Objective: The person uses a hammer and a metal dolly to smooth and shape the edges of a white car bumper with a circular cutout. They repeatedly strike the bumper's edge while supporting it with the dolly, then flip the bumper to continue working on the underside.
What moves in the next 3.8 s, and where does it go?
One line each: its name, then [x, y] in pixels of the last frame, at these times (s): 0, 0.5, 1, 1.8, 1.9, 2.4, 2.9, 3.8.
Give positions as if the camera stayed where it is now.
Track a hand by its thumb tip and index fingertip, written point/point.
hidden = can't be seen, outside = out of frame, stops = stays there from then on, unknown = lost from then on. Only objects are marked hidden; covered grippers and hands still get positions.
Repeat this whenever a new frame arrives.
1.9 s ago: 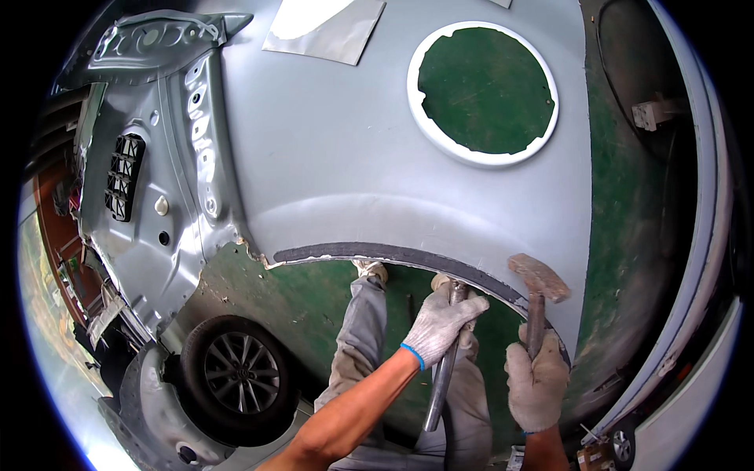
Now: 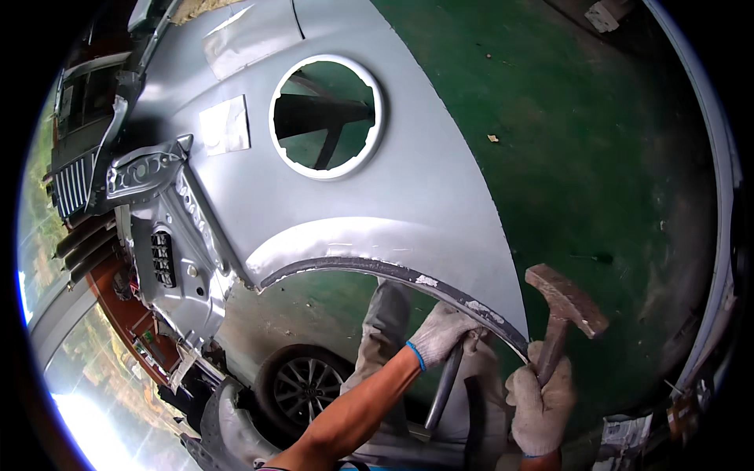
rusty metal hammer: [560, 320] [527, 334] [546, 337] [523, 339] [499, 332] [463, 299] stops
steel dolly with long bar handle: [450, 369] [440, 368] [446, 357] [445, 344] [444, 344] [471, 336] stops
left hand: [479, 319]/[475, 326] [490, 326]/[480, 338] [496, 313]/[488, 329] [495, 273]/[510, 263] [493, 271]/[508, 256] [428, 355]/[431, 318] [433, 358]/[440, 320] [437, 360]/[442, 339]
right hand: [524, 373]/[533, 352] [500, 379]/[514, 362] [504, 377]/[511, 359] [477, 380]/[482, 356] [454, 372]/[460, 347] [413, 355]/[429, 328] [420, 361]/[426, 341] [417, 354]/[422, 340]

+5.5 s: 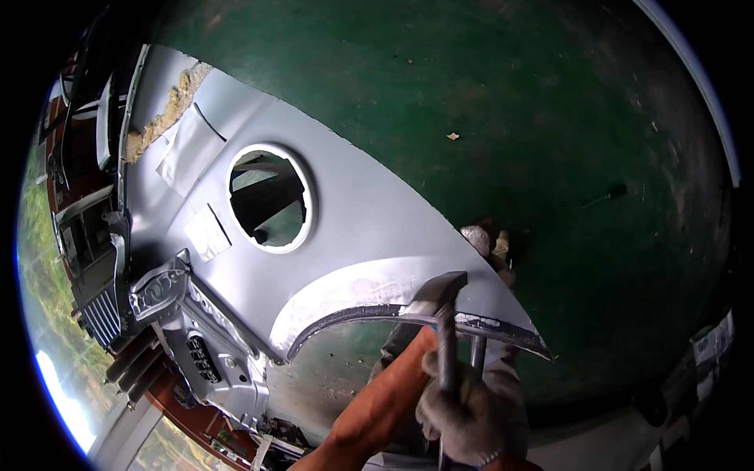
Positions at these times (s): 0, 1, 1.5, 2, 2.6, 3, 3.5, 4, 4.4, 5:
rusty metal hammer: [447, 324] [444, 321] [438, 330] [446, 331] [417, 338] [427, 336] [435, 331] [612, 317] [539, 304] [543, 308]
steel dolly with long bar handle: [478, 352] [476, 350] [470, 354] [468, 356] [456, 364] [454, 365] [453, 374] [452, 386] [467, 388] [475, 390]
left hand: [445, 369]/[455, 345] [441, 375]/[450, 347] [443, 379]/[450, 354] [442, 370]/[447, 355] [446, 341]/[447, 336] [448, 337]/[448, 336] [451, 331]/[450, 335] [480, 325]/[476, 332] [497, 324]/[498, 326] [499, 322]/[499, 325]
right hand: [419, 406]/[420, 370] [425, 396]/[427, 361] [421, 405]/[423, 372] [433, 400]/[427, 372] [416, 411]/[415, 383] [416, 415]/[416, 383] [419, 415]/[416, 398] [551, 395]/[565, 336] [548, 357]/[557, 321] [543, 345]/[553, 313]

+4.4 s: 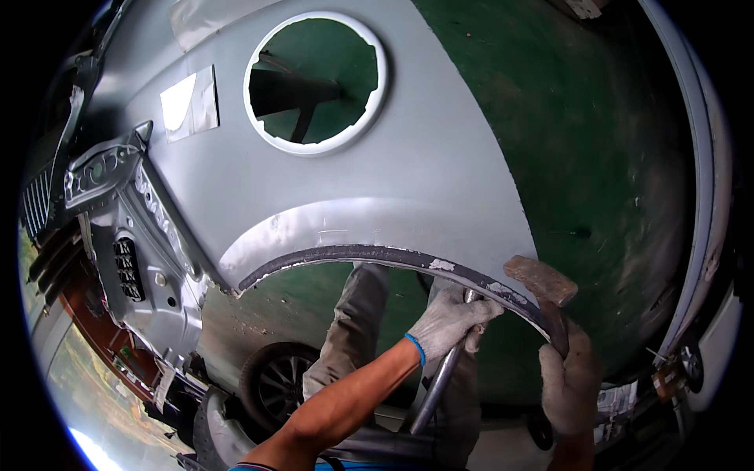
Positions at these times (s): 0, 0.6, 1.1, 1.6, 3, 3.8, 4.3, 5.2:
rusty metal hammer: [549, 301] [560, 306] [543, 297] [563, 293] [524, 283] [563, 278] [536, 280] [517, 241]
steel dolly with long bar handle: [449, 364] [459, 367] [463, 361] [463, 358] [458, 364] [457, 365] [456, 364] [441, 358]
left hand: [496, 308]/[491, 310] [502, 307]/[495, 309] [500, 298]/[497, 302] [503, 291]/[496, 300] [493, 305]/[484, 307] [491, 304]/[482, 309] [489, 298]/[480, 303] [468, 288]/[462, 293]
right hand: [546, 349]/[560, 321] [555, 338]/[565, 313] [554, 332]/[563, 310] [557, 325]/[571, 301] [540, 314]/[554, 301] [548, 315]/[564, 293] [542, 314]/[557, 295] [528, 297]/[545, 281]

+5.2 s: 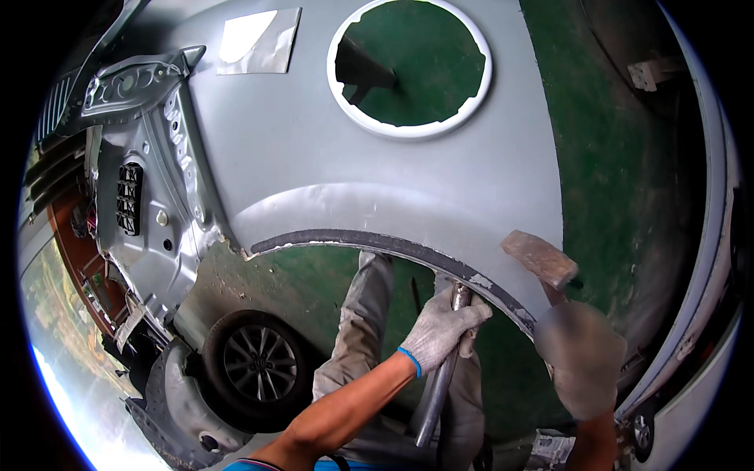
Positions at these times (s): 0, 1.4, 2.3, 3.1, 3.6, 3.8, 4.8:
rusty metal hammer: [548, 278] [530, 266] [484, 287] [540, 282] [526, 299] [558, 303] [524, 294]
steel dolly with long bar handle: [444, 369] [433, 363] [425, 360] [434, 363] [442, 367] [445, 366] [448, 366]
left hand: [486, 308]/[478, 311] [463, 302]/[455, 305] [455, 300]/[448, 302] [469, 303]/[461, 308] [481, 314]/[471, 318] [483, 313]/[474, 317] [489, 310]/[480, 312]
right hand: [546, 330]/[561, 319] [530, 309]/[544, 302] [506, 324]/[520, 313] [539, 324]/[553, 312] [537, 338]/[550, 329] stops

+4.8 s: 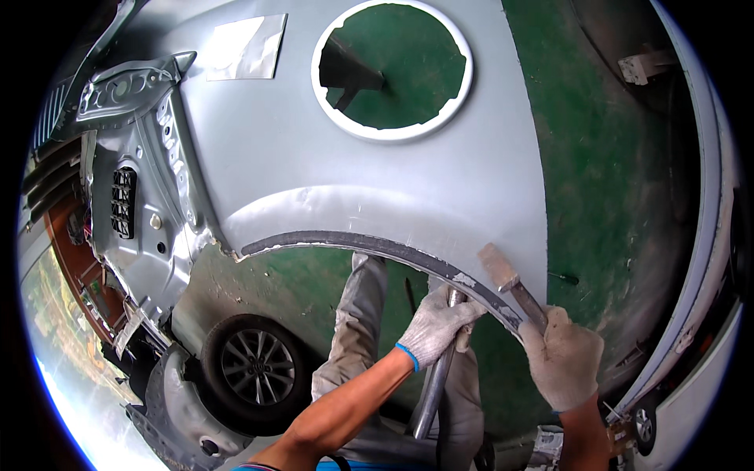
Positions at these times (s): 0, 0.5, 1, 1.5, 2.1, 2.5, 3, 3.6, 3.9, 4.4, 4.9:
rusty metal hammer: [515, 288] [551, 299] [515, 280] [530, 291] [558, 303] [554, 330] [537, 336] [590, 359] [574, 364] [580, 379] [547, 419]
steel dolly with long bar handle: [441, 364] [443, 364] [442, 362] [439, 361] [443, 368] [454, 374] [455, 374] [452, 377] [456, 375] [445, 371] [412, 353]
left hand: [481, 306]/[471, 309] [487, 307]/[478, 317] [485, 305]/[479, 311] [483, 301]/[476, 309] [491, 313]/[480, 317] [500, 325]/[495, 327] [501, 322]/[494, 325] [500, 329]/[493, 332] [496, 330]/[487, 341] [484, 322]/[475, 337] [478, 318]/[461, 328]
right hand: [529, 329]/[543, 320] [538, 333]/[551, 321] [527, 324]/[544, 313] [527, 328]/[543, 322] [550, 345]/[561, 330] [544, 367]/[557, 353] [540, 373]/[550, 365] [552, 404]/[558, 386] [544, 402]/[545, 388] [556, 409]/[552, 392] [478, 428]/[494, 410]

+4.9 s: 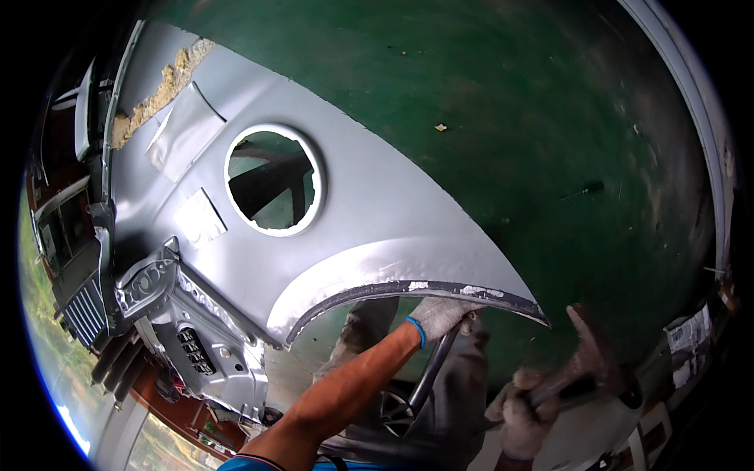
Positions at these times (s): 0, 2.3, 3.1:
rusty metal hammer: [583, 364] [458, 293] [554, 288]
steel dolly with long bar handle: [439, 356] hidden [390, 395]
left hand: [482, 298]/[475, 313] [452, 292]/[453, 285] [424, 408]/[407, 386]
right hand: [509, 399]/[520, 377] [441, 353]/[448, 336] [534, 309]/[532, 294]

